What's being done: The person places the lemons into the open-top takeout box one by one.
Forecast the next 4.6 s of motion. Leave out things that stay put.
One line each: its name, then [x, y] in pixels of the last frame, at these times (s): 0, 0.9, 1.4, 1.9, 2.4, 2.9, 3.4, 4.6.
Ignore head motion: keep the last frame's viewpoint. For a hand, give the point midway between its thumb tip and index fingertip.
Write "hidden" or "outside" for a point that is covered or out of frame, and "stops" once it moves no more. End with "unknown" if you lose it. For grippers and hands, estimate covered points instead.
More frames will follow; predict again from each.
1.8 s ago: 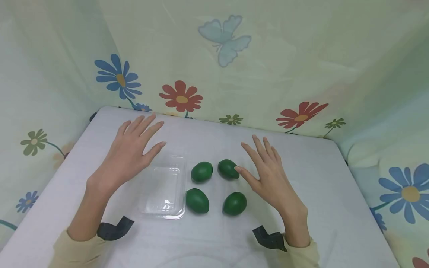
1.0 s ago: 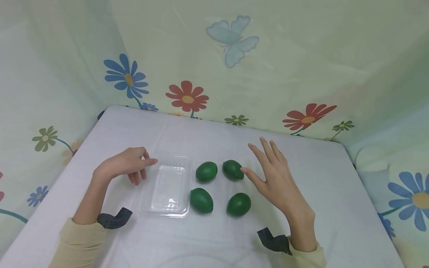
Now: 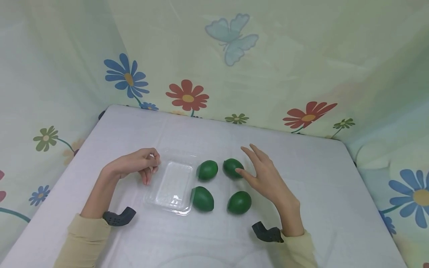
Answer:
green lemon: [233, 168] [233, 168] [235, 166] [217, 171] [169, 185] [166, 194] [168, 195] [171, 194]
right hand: [249, 160] [238, 167] [240, 165] [220, 171] [174, 187] [171, 195] [170, 196] [235, 165]

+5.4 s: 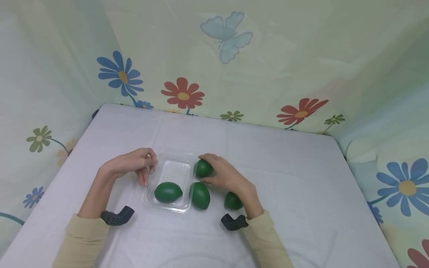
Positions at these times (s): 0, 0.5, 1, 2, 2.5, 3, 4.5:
green lemon: [204, 168] [204, 169] [214, 163] [171, 166] [168, 169] [170, 171] [170, 167]
right hand: [209, 170] [210, 169] [220, 164] [177, 166] [175, 170] [183, 170] [240, 203]

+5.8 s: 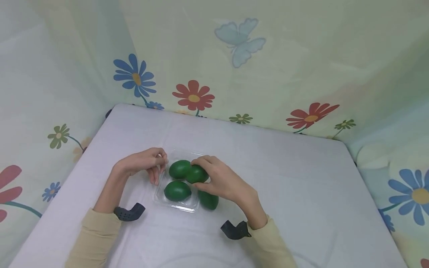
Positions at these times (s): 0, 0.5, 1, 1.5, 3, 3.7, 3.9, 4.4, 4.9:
green lemon: [208, 197] [208, 197] [208, 197] [208, 197] [208, 195] [214, 174] [196, 168] [170, 173] [169, 172]
right hand: [202, 177] [195, 179] [194, 179] [195, 179] [212, 197] [219, 175] [202, 169] [174, 174] [180, 173]

